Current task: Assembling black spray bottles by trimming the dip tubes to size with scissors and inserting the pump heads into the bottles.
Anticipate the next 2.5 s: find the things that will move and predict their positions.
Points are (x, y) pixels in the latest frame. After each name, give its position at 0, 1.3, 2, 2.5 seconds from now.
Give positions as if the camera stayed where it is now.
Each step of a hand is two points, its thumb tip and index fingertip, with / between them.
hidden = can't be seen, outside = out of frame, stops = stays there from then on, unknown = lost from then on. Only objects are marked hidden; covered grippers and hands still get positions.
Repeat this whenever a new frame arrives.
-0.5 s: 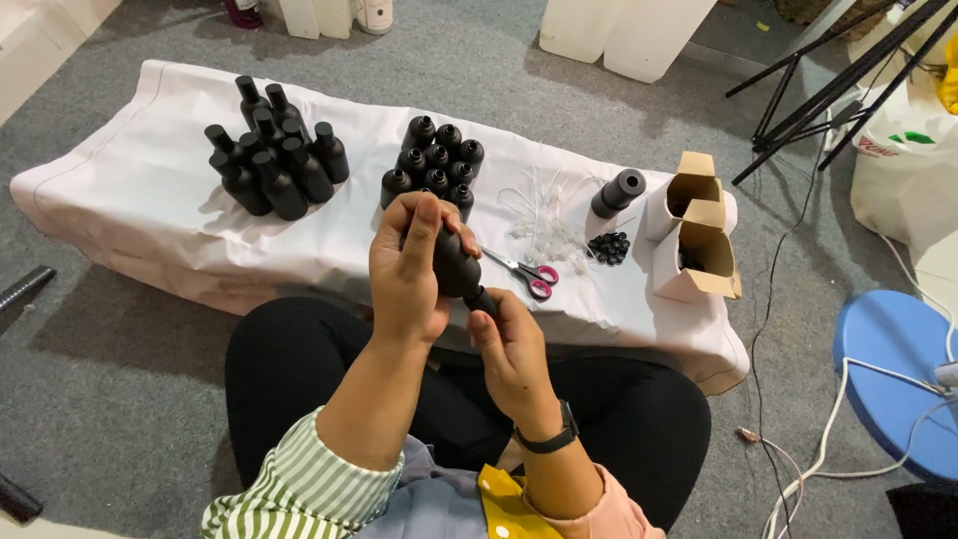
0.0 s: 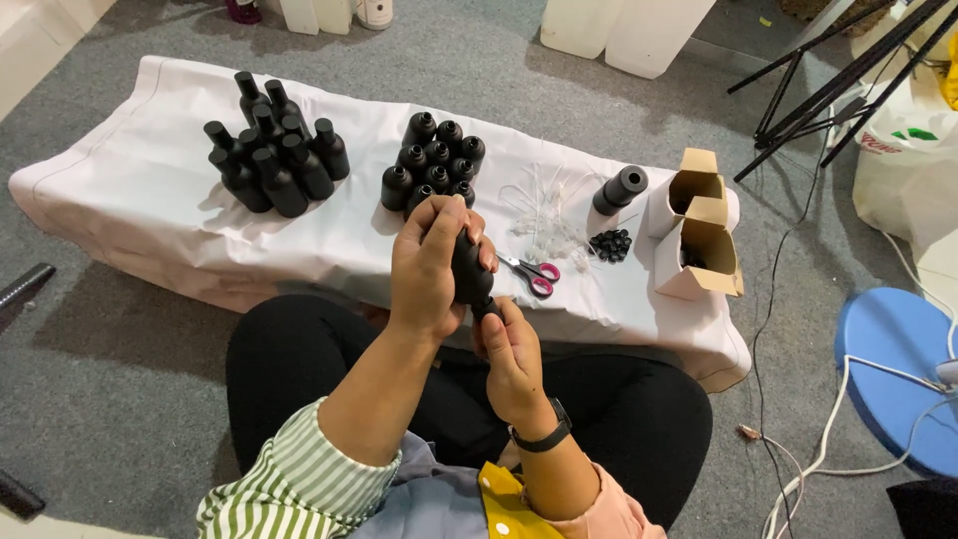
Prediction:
black spray bottle with cap: (472, 275) (512, 268) (491, 283) (493, 283)
left hand: (454, 197)/(457, 225) (531, 324)/(532, 323) (490, 231)/(504, 226) (496, 230)/(511, 246)
right hand: (492, 311)/(467, 333) (550, 270)/(519, 278) (467, 293)/(484, 253) (485, 292)/(483, 279)

